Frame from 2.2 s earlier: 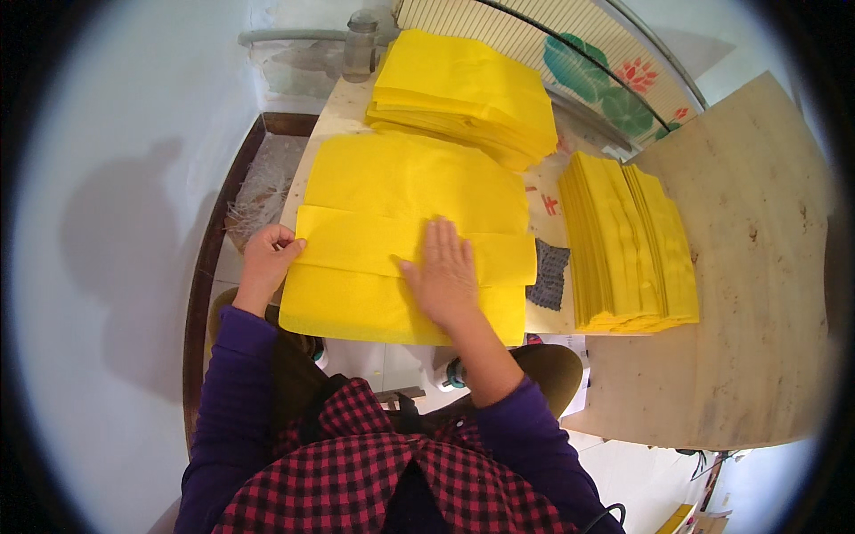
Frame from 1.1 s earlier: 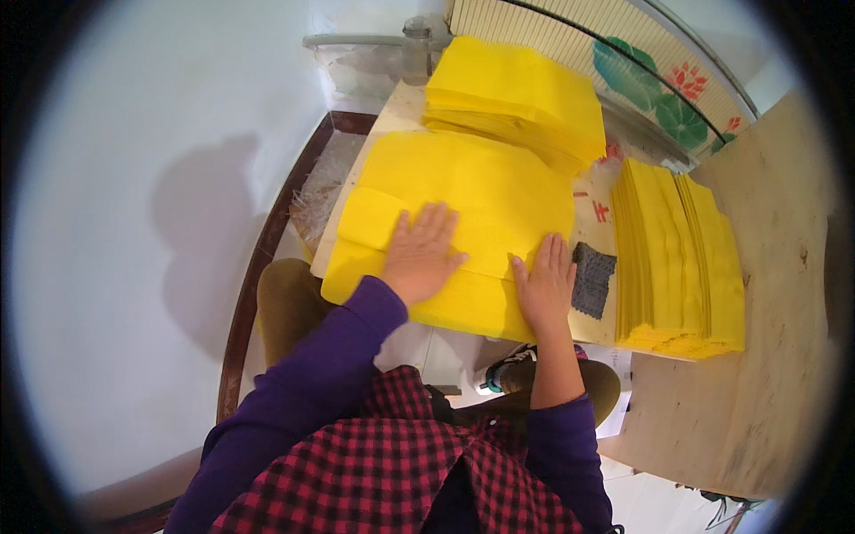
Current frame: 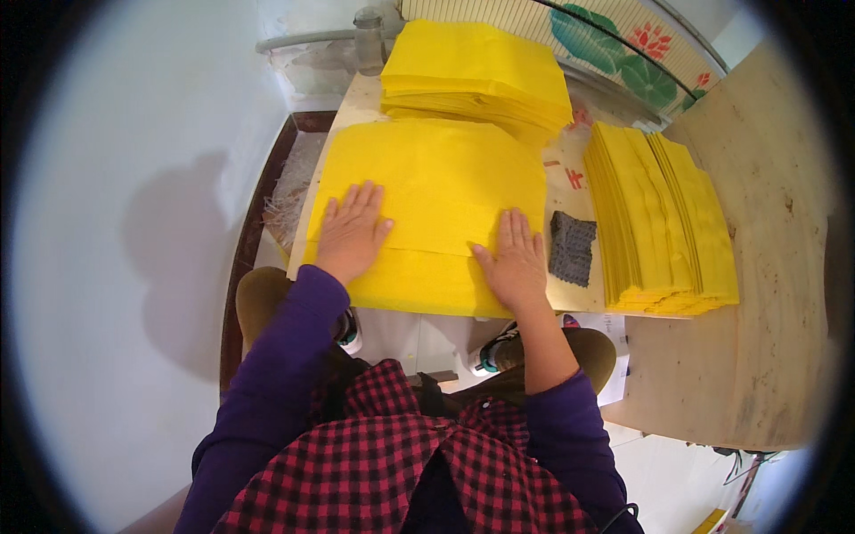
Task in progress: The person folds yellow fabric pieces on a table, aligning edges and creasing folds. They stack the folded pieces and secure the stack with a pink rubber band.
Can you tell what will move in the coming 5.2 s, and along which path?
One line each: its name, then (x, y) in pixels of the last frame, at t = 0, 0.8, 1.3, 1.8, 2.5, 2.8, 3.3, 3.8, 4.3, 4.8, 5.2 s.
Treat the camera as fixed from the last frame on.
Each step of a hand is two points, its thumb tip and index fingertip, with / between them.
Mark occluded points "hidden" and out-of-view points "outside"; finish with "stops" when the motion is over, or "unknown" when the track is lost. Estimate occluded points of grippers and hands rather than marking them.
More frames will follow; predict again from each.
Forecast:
left hand: (385, 222)/(376, 188) (306, 245)/(320, 240) (303, 236)/(323, 236) (301, 210)/(315, 210) (333, 156)/(341, 158) (343, 147)/(348, 146) (340, 156)/(344, 149) (345, 145)/(347, 147) (339, 145)/(341, 144) (338, 145)/(339, 142) (336, 151)/(340, 145)
right hand: (475, 246)/(508, 212) (551, 273)/(534, 267) (550, 249)/(538, 259) (545, 253)/(537, 261) (548, 199)/(540, 205) (539, 177)/(533, 176) (533, 180)/(535, 167) (534, 171)/(536, 167) (537, 174)/(537, 172) stops

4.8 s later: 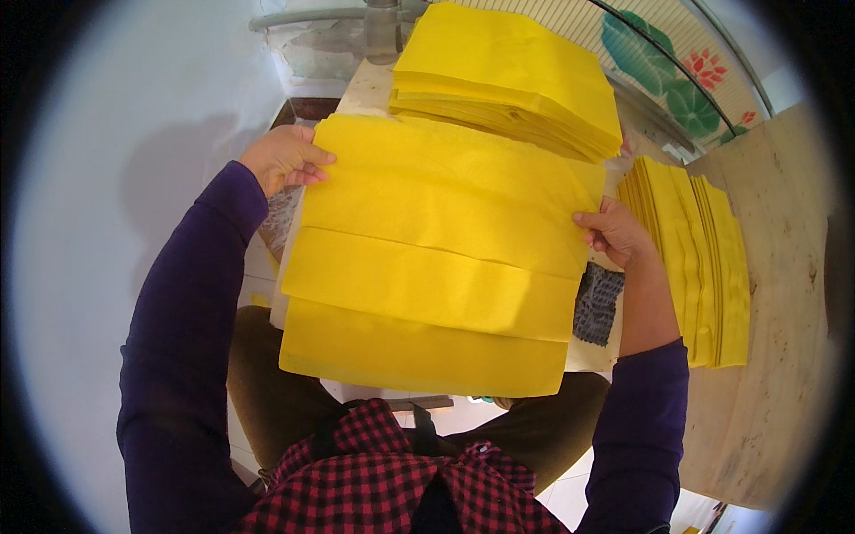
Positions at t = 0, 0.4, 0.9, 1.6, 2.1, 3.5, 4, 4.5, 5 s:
yellow sheet bundle with pink stripe: (445, 230) (443, 228) (434, 253) (434, 266) (430, 262) (423, 261) (422, 255) stops
left hand: (334, 155)/(335, 150) (330, 164)/(336, 154) (310, 211)/(316, 202) (315, 233)/(313, 222) (322, 234)/(318, 219) (314, 232)/(322, 222) (318, 232)/(319, 223) (314, 232)/(320, 221) (307, 231)/(321, 219)
right hand: (574, 214)/(572, 205) (576, 214)/(573, 204) (577, 257)/(577, 247) (569, 273)/(568, 261) (572, 271)/(571, 259) (510, 294)/(516, 245) (537, 275)/(525, 230) (543, 272)/(532, 232) (544, 277)/(530, 233)

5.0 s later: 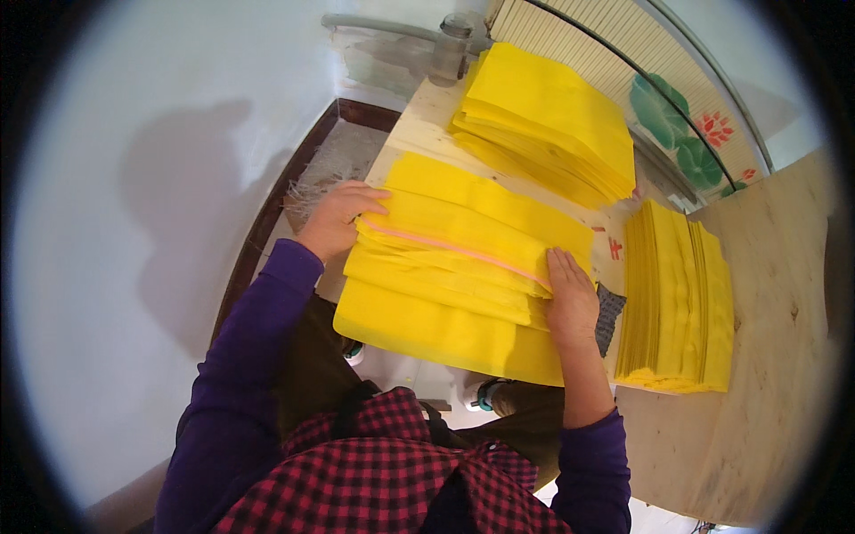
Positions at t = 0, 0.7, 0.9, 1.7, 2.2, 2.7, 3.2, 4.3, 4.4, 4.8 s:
yellow sheet bundle with pink stripe: (458, 256) (472, 259) (476, 261) stops
left hand: (363, 218)/(380, 210) (480, 224)/(484, 194) (486, 242)/(485, 211) (481, 251)/(488, 221) (480, 251)/(488, 225) (480, 250)/(487, 224) stops
right hand: (560, 290)/(554, 251) (554, 287)/(550, 249) (554, 290)/(551, 251) (593, 272)/(589, 276) (585, 264)/(587, 285) (592, 275)/(589, 286) (585, 266)/(595, 258) (586, 260)/(599, 246) (580, 257)/(596, 241) (476, 258)/(508, 226)

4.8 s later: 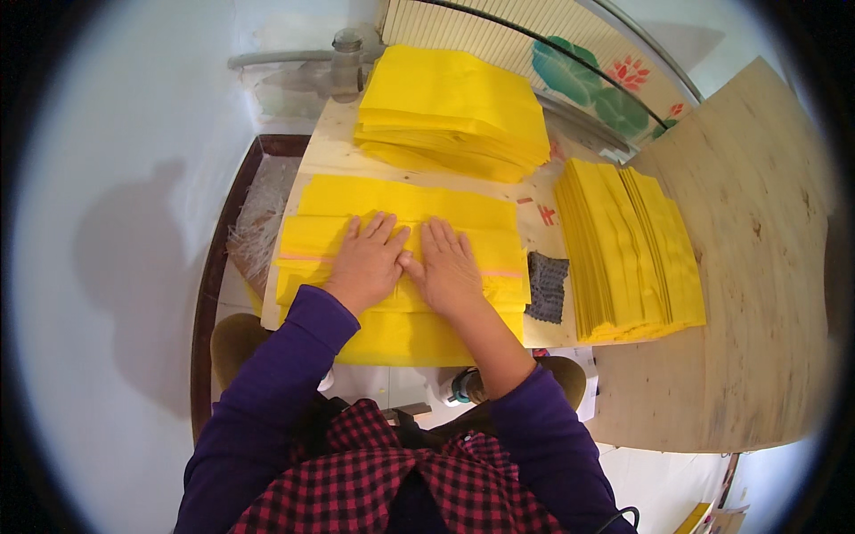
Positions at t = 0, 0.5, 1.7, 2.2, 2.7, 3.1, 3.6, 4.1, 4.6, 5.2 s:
left hand: (402, 256)/(402, 229) (399, 258)/(390, 223) (377, 248)/(353, 209) stops
right hand: (400, 259)/(427, 220) (438, 265)/(472, 230) (457, 259)/(492, 233) (408, 254)/(443, 220) (484, 255)/(515, 235) (414, 240)/(446, 208) (510, 256)/(528, 238) (493, 305)/(495, 292) (485, 301)/(488, 294) (498, 305)/(503, 294)

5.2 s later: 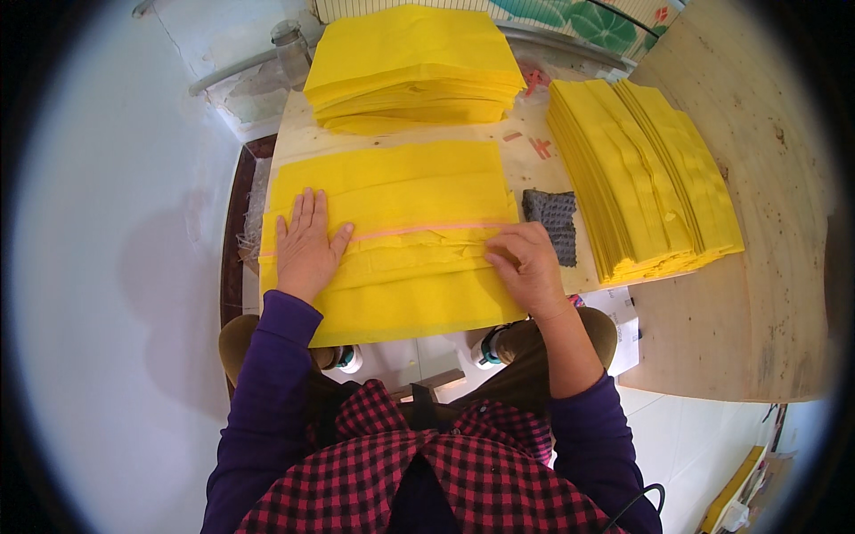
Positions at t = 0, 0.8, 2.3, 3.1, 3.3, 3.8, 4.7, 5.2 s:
torn yellow scrap: hidden hidden (509, 240) (511, 245) (510, 247) (500, 248) (504, 249) (512, 258)
right hand: (493, 257)/(495, 244) (472, 258)/(470, 252) (513, 254)/(517, 248) (538, 242)/(534, 231) (534, 237)/(532, 224) (521, 241)/(523, 223) (517, 255)/(521, 234) (528, 258)/(530, 238)

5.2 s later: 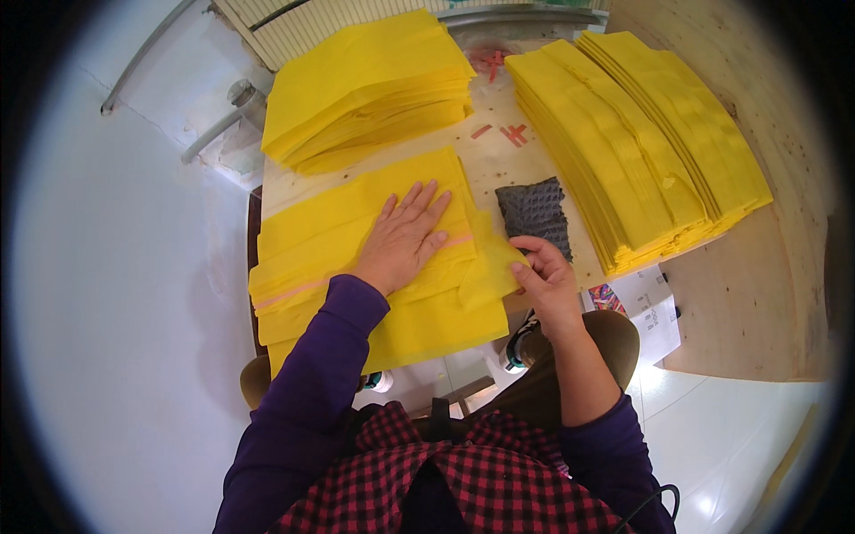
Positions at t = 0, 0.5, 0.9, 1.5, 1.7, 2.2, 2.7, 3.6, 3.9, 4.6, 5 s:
torn yellow scrap: (494, 267) (489, 265) (483, 267) (482, 270) (482, 269) (484, 273) (531, 271) (486, 391) (470, 391) (444, 391) (474, 348)
right hand: (511, 265)/(512, 242) (504, 211)/(503, 224) (485, 218)/(495, 229) (477, 211)/(491, 224) (478, 213)/(490, 226) (484, 217)/(490, 227) (544, 223)/(540, 232) (491, 358)/(480, 357) (473, 393)/(459, 392) (438, 397)/(436, 380) (476, 347)/(475, 340)

